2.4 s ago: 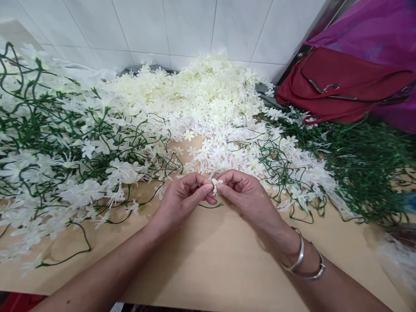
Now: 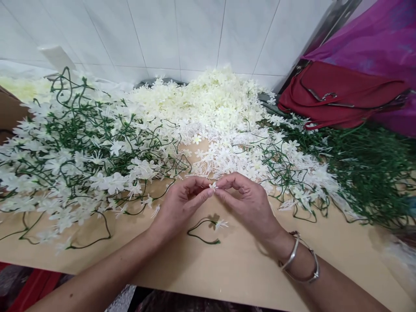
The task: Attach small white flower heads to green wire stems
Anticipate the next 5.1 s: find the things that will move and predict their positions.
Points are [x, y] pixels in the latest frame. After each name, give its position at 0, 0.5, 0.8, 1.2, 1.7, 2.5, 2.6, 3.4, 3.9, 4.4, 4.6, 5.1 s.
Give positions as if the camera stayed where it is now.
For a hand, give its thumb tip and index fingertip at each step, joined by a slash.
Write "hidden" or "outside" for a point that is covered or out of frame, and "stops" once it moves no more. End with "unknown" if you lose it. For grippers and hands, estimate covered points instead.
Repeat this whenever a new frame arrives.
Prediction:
green wire stem: [200, 231] [200, 231] [200, 231] [200, 231] [200, 231] [200, 231] [200, 231] [231, 257] [208, 211] [208, 217] stops
small white flower head: [221, 224] [221, 224] [221, 224] [221, 224] [221, 224] [221, 224] [221, 224] [238, 246] [220, 210] stops
small white flower head: [213, 186] [201, 182] [202, 182] [205, 172] [216, 178] [221, 176] [224, 175] [237, 167] [221, 192] [214, 198] [212, 198] [210, 196]
left hand: [213, 189]/[214, 186] [202, 182]/[200, 182] [202, 183]/[200, 185] [209, 174]/[205, 174] [216, 181]/[216, 177] [215, 184]/[216, 174] [214, 184]/[214, 174] [227, 246]/[226, 251] [207, 195]/[208, 200] stops
right hand: [216, 189]/[217, 188] [231, 172]/[227, 172] [220, 178]/[216, 182] [232, 174]/[232, 178] [222, 182]/[225, 186] [224, 178]/[225, 180] [227, 175]/[229, 177] [234, 170]/[239, 172] [219, 191]/[221, 195] [212, 196]/[216, 200] stops

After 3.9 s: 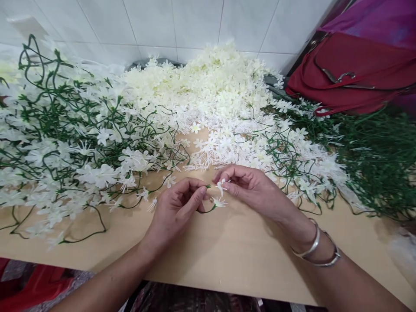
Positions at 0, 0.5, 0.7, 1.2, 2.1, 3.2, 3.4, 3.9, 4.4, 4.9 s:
small white flower head: [221, 185] [214, 191] [211, 190] [210, 189] [214, 191] hidden hidden hidden hidden hidden
small tangle of green stems: [285, 158] [285, 158] [285, 158] [285, 158] [285, 158] [285, 158] [285, 158] [276, 143] [254, 119] [257, 116]
left hand: [206, 187]/[207, 193] [210, 191]/[208, 197] [209, 191]/[208, 198] [208, 189]/[208, 196] [210, 190]/[213, 197] [209, 173]/[207, 146] [222, 171]/[213, 148] [241, 155]/[234, 128] [234, 147]/[230, 122] [244, 143]/[252, 125]
right hand: [219, 183]/[221, 187] [212, 188]/[216, 192] [210, 189]/[214, 193] [209, 187]/[214, 190] [211, 190]/[214, 188] [223, 175]/[221, 175] [256, 172]/[249, 170] [258, 166]/[285, 147] [253, 139]/[253, 137] [249, 139]/[243, 142]

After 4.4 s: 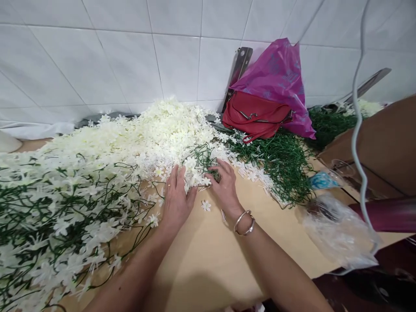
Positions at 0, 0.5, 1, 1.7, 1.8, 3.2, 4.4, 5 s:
green wire stem: hidden hidden [189, 174] [202, 182] [202, 182] [191, 228] [193, 225] [191, 230]
small tangle of green stems: [204, 159] [203, 160] [208, 166] stops
left hand: [194, 186]/[186, 166] [197, 187]/[199, 173] [179, 178]/[179, 174] [197, 184]/[198, 180] [200, 186]/[200, 182] [197, 207]/[196, 209] [193, 206]/[195, 207] [192, 206]/[195, 210]
right hand: [207, 173]/[208, 170] [202, 179]/[199, 181] [220, 167]/[223, 161] [229, 208]/[225, 214] [226, 201]/[225, 205] [200, 208]/[201, 207] [200, 205]/[199, 207] [198, 205]/[198, 209]

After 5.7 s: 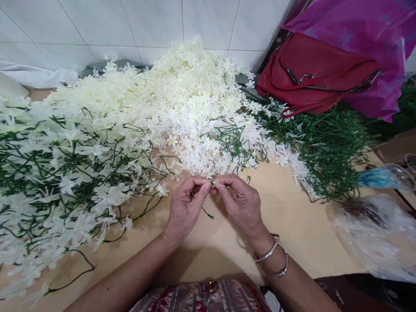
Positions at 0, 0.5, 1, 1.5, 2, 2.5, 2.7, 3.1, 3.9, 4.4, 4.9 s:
small white flower head: hidden hidden [217, 187] [203, 181] [199, 180] stops
left hand: [209, 184]/[212, 188] [213, 193]/[216, 195] [214, 190]/[218, 182] [203, 181]/[200, 180] [200, 180]/[197, 182] [201, 180]/[201, 179] [200, 180]/[201, 178] [196, 177]/[197, 174] [199, 179]/[200, 178] [201, 181]/[201, 182] [196, 178]/[196, 180]
right hand: [217, 184]/[215, 188] [239, 175]/[238, 178] [228, 184]/[229, 191] [235, 176]/[232, 181] [224, 178]/[220, 182] [242, 184]/[240, 191] [234, 184]/[235, 191] [231, 167]/[233, 168] [236, 161]/[230, 157] [216, 159]/[209, 158] [211, 147]/[207, 154]

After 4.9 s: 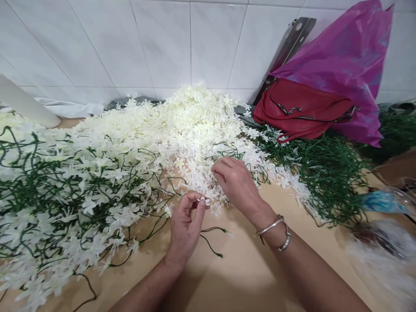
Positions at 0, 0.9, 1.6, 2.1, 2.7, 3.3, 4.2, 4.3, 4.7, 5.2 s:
right hand: [215, 170]/[211, 177] [222, 180]/[221, 179] [225, 183]/[226, 184] [227, 182]/[221, 181] [221, 188]/[216, 190] [228, 205]/[225, 207] [248, 191]/[245, 192] [246, 191]/[244, 194] [233, 191]/[224, 189] [242, 188]/[244, 190]

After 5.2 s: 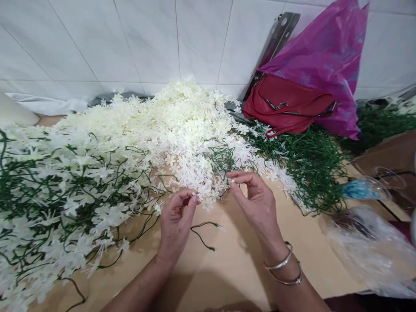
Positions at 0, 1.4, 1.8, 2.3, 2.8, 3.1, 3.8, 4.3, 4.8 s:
green wire stem: [201, 233] [201, 233] [201, 233] [201, 233] [209, 243] [210, 232] [204, 215] [205, 222] [200, 217]
small white flower head: [197, 197] [203, 192] [201, 191] [203, 192] [235, 180] [235, 179] [221, 191] [209, 198] [213, 194]
left hand: [196, 196]/[195, 195] [199, 200]/[201, 198] [199, 199]/[201, 196] [199, 198]/[199, 193] [216, 223]/[218, 223] [212, 215]/[215, 217] [200, 200]/[201, 198] [201, 204]/[203, 206] [196, 200]/[197, 200]
right hand: [232, 182]/[234, 184] [203, 194]/[208, 183] [202, 195]/[203, 195] [206, 192]/[204, 191] [236, 179]/[237, 182] [235, 179]/[236, 181] [220, 189]/[220, 191] [217, 192]/[214, 196] [216, 193]/[214, 194]

